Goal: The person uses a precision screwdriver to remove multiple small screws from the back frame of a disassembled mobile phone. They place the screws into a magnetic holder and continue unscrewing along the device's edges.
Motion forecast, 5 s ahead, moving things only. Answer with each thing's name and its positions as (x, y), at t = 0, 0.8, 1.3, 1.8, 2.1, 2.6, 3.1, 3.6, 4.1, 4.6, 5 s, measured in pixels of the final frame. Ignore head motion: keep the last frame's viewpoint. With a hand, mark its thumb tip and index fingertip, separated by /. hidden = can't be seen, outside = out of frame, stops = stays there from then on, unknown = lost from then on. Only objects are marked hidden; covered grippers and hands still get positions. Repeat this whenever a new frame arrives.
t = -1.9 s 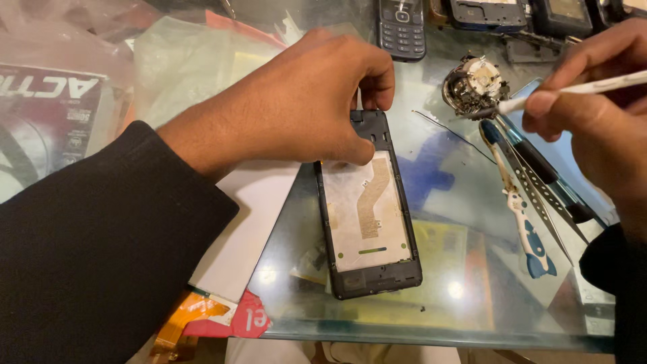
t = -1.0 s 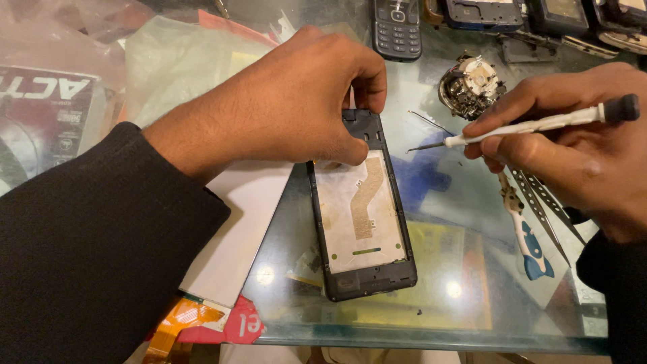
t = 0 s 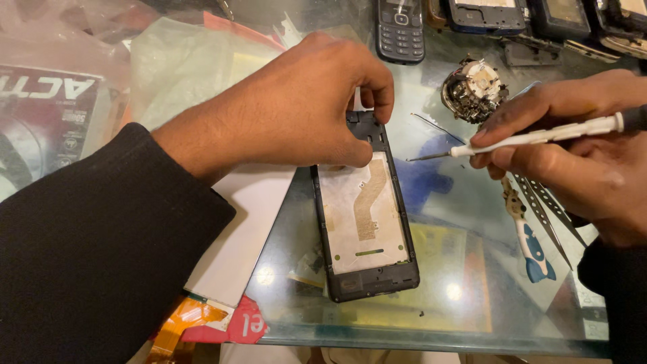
white precision screwdriver with black cap: (536, 138) (532, 129) (527, 131) (520, 130) (518, 130) (512, 129) (510, 131) (502, 130) (500, 127) (512, 126) (510, 125)
black smartphone with back cover removed: (363, 207) (373, 183) (372, 180) (372, 179) (372, 180) (370, 175) (373, 174) (369, 173) (366, 174) (364, 188) (369, 185)
tiny metal screw: (408, 161) (403, 157) (400, 156) (399, 153) (399, 153) hidden hidden hidden (395, 151) (396, 160) hidden
left hand: (360, 150)/(365, 117) (384, 145)/(401, 146) (379, 145)/(403, 151) (378, 142)/(398, 146) (379, 143)/(394, 145) (380, 143)/(395, 143) (379, 143)/(398, 145) (376, 142)/(395, 145) (372, 135)/(385, 138) (381, 159)/(389, 151) (384, 156)/(397, 156)
right hand: (514, 153)/(487, 144) (499, 144)/(477, 135) (495, 146)/(473, 138) (492, 146)/(469, 136) (489, 144)/(467, 135) (480, 143)/(461, 132) (476, 148)/(461, 136) (473, 150)/(456, 137) (472, 148)/(454, 135) (498, 148)/(471, 133) (495, 145)/(471, 132)

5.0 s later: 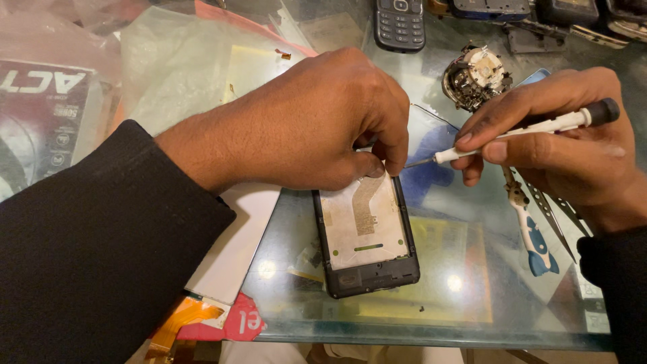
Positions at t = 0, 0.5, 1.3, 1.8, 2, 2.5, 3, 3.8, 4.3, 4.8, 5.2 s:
white precision screwdriver with black cap: (516, 135) (512, 135) (533, 119) (549, 98) (509, 85) (501, 91) (499, 104) (443, 115) (375, 127) (335, 152) (333, 157)
black smartphone with back cover removed: (363, 201) (367, 198) (372, 195) (343, 233) (317, 241) (324, 236) (337, 237) (326, 224) (284, 227) (256, 239) (257, 239)
tiny metal screw: hidden hidden hidden hidden hidden hidden hidden (355, 198) (305, 203) (264, 220) (267, 221)
left hand: (379, 169)/(393, 170) (383, 167)/(398, 170) (381, 168)/(391, 169) (360, 198)/(373, 196) (335, 207)/(347, 209) (337, 204)/(347, 206) (355, 208)/(366, 204) (310, 182)/(327, 122) (268, 187)/(285, 127) (240, 199)/(257, 140) (240, 200)/(257, 142)
right hand: (499, 157)/(473, 143) (493, 156)/(471, 142) (511, 127)/(496, 118) (506, 109)/(507, 101) (482, 98)/(509, 57) (478, 102)/(498, 70) (472, 111)/(465, 108) (408, 152)/(411, 130) (358, 165)/(417, 51) (301, 183)/(312, 163) (303, 186)/(310, 141)

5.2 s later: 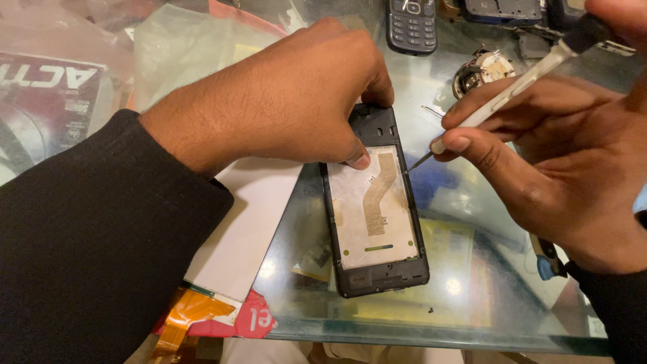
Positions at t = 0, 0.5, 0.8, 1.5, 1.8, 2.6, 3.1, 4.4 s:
white precision screwdriver with black cap: (503, 98) (459, 110) (339, 154) (376, 158) (448, 149) (526, 131) (493, 141) hidden
black smartphone with back cover removed: (372, 199) (350, 206) (286, 229) (284, 239) (315, 241) (346, 241) (343, 240) (333, 314)
tiny metal screw: (406, 172) (371, 181) (265, 218) (263, 230) (313, 238) hidden hidden hidden
left hand: (357, 158)/(377, 100) (337, 162)/(353, 108) (275, 183)/(292, 134) (273, 184)/(292, 125) (307, 186)/(326, 116) (333, 181)/(357, 106) (329, 187)/(351, 117) (317, 225)/(360, 108)
right hand: (452, 134)/(479, 82) (413, 154)/(520, 33) (326, 187)/(345, 76) (336, 199)/(347, 40) unknown

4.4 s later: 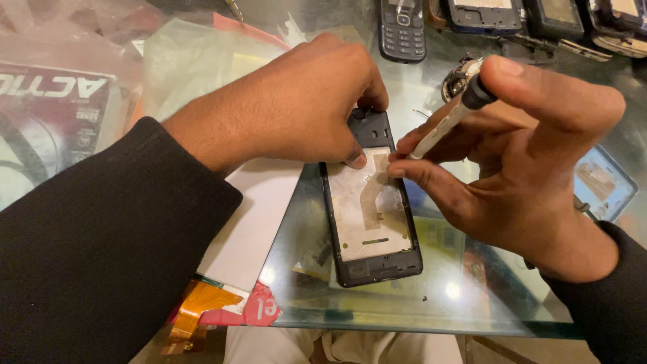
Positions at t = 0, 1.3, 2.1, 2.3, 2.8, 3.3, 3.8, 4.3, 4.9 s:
white precision screwdriver with black cap: (448, 123) (566, 112) (617, 48) (588, 56) (611, 49) (593, 87) (576, 101) (575, 102) (561, 127)
black smartphone with back cover removed: (368, 196) (327, 210) (327, 210) (327, 209) (325, 210) (332, 217) stops
tiny metal screw: hidden hidden hidden hidden hidden (427, 105) (412, 116) (413, 117) hidden
left hand: (358, 160)/(378, 104) (316, 161)/(339, 107) (317, 162)/(339, 108) (315, 162)/(340, 108) (314, 161)/(339, 107) (383, 141)/(387, 94) (405, 126)/(402, 121) (405, 126)/(397, 124) (415, 142)/(409, 142)
right hand: (414, 157)/(495, 69) (537, 125)/(519, 125) (594, 53)/(566, 49) (561, 58)/(541, 52) (577, 50)/(553, 44) (580, 98)/(552, 92) (562, 114)/(540, 105) (560, 114)/(536, 105) (497, 133)/(478, 114)

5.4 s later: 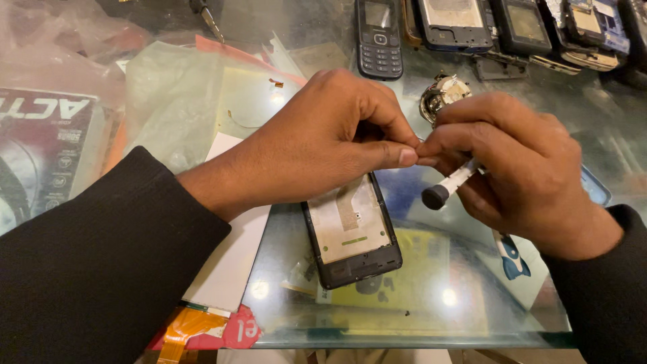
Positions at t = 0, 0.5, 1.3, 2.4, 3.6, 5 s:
white precision screwdriver with black cap: (459, 178) (497, 73) (490, 171) (427, 194) (413, 217) (415, 209)
left hand: (410, 160)/(410, 151) (402, 132)/(399, 128) (427, 144)/(441, 133) (354, 199)/(348, 184) stops
right hand: (454, 154)/(436, 140) (478, 76)/(491, 78) (456, 146)/(440, 124) (420, 209)/(404, 192) (425, 208)/(391, 207) (416, 224)/(391, 207)

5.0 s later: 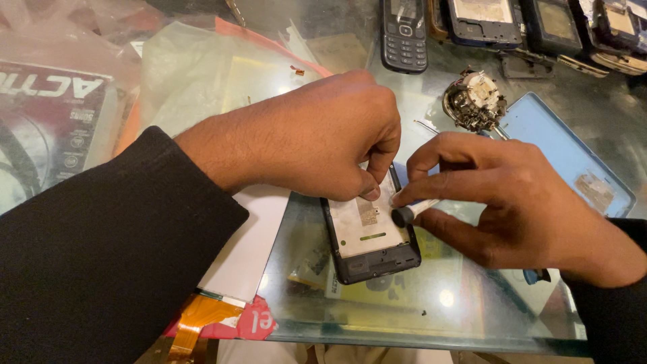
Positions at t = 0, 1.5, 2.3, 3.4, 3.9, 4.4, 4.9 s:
white precision screwdriver with black cap: (425, 206) (526, 205) (519, 168) (551, 136) (539, 110) (538, 120) (510, 131)
tiny metal screw: hidden (406, 223) (402, 200) hidden (406, 200) stops
left hand: (362, 189)/(352, 180) (365, 187)/(360, 178) (362, 186)/(395, 208) (357, 191)/(391, 204) (366, 193)/(389, 193) (376, 193)/(393, 106) (372, 192)/(391, 96)
right hand: (424, 221)/(400, 202) (483, 218)/(477, 211) (489, 176)/(478, 174) (541, 138)/(538, 134) (527, 111)/(537, 92) (517, 126)/(502, 121) (483, 148)/(578, 50)

